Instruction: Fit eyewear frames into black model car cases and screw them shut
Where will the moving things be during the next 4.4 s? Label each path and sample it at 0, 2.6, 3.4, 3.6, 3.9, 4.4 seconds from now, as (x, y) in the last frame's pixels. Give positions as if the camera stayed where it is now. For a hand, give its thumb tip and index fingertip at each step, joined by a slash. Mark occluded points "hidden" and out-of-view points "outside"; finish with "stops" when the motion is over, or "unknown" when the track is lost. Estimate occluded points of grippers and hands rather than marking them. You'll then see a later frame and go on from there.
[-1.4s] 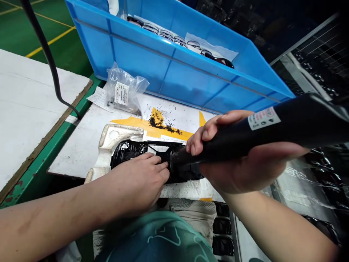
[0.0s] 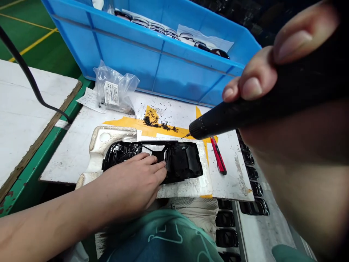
black model car shell: (154, 162) (169, 130) (152, 176) (152, 176) (152, 176) (152, 164)
black-framed clear window piece: hidden hidden (194, 171) (196, 179) (195, 181) (205, 163)

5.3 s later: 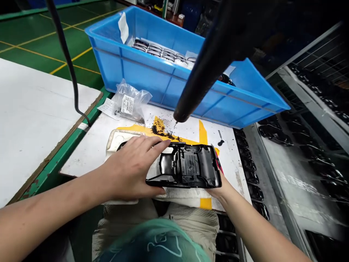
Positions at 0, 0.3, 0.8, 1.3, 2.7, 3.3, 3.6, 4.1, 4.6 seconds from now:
black model car shell: (169, 164) (167, 164) (166, 164) (166, 164) (157, 162) (157, 162) (157, 162) stops
left hand: (162, 187)/(168, 144) (165, 206)/(176, 172) (165, 213)/(174, 173) (163, 215)/(173, 174) (164, 181)/(166, 177) (163, 182)/(165, 177) (164, 181)/(164, 177) stops
right hand: (199, 161)/(193, 165) (195, 162)/(196, 165) (198, 157)/(194, 166) (201, 156)/(195, 167) (170, 141)/(166, 131) (167, 132)/(168, 133) (167, 128)/(169, 131) (159, 119)/(163, 123) (160, 123)/(159, 125)

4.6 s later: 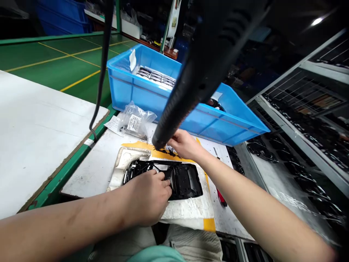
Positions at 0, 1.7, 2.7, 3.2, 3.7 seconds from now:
black electric screwdriver: (202, 62) (182, 88) hidden hidden hidden
black model car shell: (164, 180) (162, 180) (157, 177) stops
right hand: (164, 141)/(163, 143) (168, 98)/(184, 84) unknown

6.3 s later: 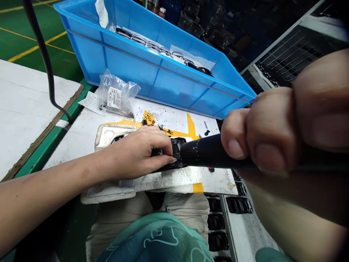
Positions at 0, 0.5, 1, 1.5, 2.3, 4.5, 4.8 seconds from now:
black electric screwdriver: (262, 151) (220, 123) (215, 129) (212, 92) (204, 16) stops
black model car shell: (153, 151) (150, 153) (149, 153) (148, 155) (179, 164) (209, 237) (207, 223)
left hand: (172, 157)/(170, 159) (159, 173)/(162, 139) (158, 172)/(160, 144) (159, 172)/(160, 145) (169, 185)/(186, 139) (192, 229)/(195, 210) (206, 220)/(211, 194)

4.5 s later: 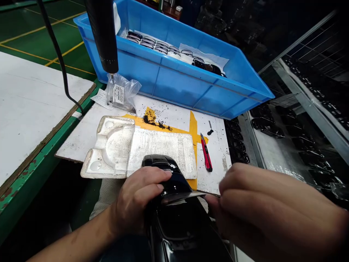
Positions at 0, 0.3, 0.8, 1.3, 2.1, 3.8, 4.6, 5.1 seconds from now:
black model car shell: (174, 215) (176, 204) (173, 186) (172, 198) (170, 205) (164, 189) (170, 200) (168, 204)
black-framed clear window piece: (183, 197) (189, 199) (188, 202) (186, 204) (174, 228) (176, 207) (171, 203) (168, 187)
left hand: (164, 208)/(165, 190) (178, 203)/(184, 180) (177, 193)/(183, 185) (168, 207)/(172, 182) (159, 218)/(166, 185) (164, 209)/(162, 184) (156, 206)/(158, 177) (154, 193)/(154, 167)
right hand: (214, 206)/(220, 220) (192, 195)/(178, 186) (195, 201)/(182, 186) (192, 243)/(181, 164) (201, 237)/(209, 221) (173, 214)/(160, 173) (204, 245)/(189, 174) (190, 223)/(183, 168)

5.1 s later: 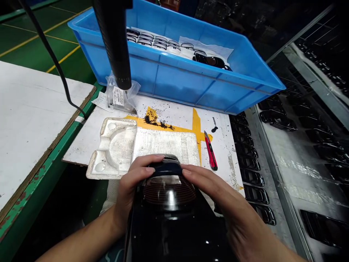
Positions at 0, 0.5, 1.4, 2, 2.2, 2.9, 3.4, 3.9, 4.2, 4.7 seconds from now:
black model car shell: (170, 211) (182, 225) (170, 161) (170, 161) (170, 162) (172, 162) (169, 161) (168, 160) (168, 159) (170, 160)
black-framed clear window piece: (170, 193) (180, 214) hidden hidden hidden (172, 172) (174, 174) (172, 171) (171, 169) (174, 172)
left hand: (156, 199)/(154, 173) (170, 213)/(167, 187) (185, 166)/(171, 147) (186, 166)/(171, 148) (184, 166)/(171, 148) (175, 186)/(162, 162) (178, 200)/(163, 162) (182, 183)/(164, 167) (186, 189)/(165, 170) (183, 191)/(164, 164)
right hand: (193, 229)/(185, 173) (191, 200)/(181, 184) (177, 166)/(166, 149) (174, 166)/(166, 149) (174, 166)/(165, 149) (182, 182)/(189, 183) (184, 191)/(185, 193) (173, 168)/(169, 157) (174, 165)/(170, 157) (179, 186)/(183, 156)

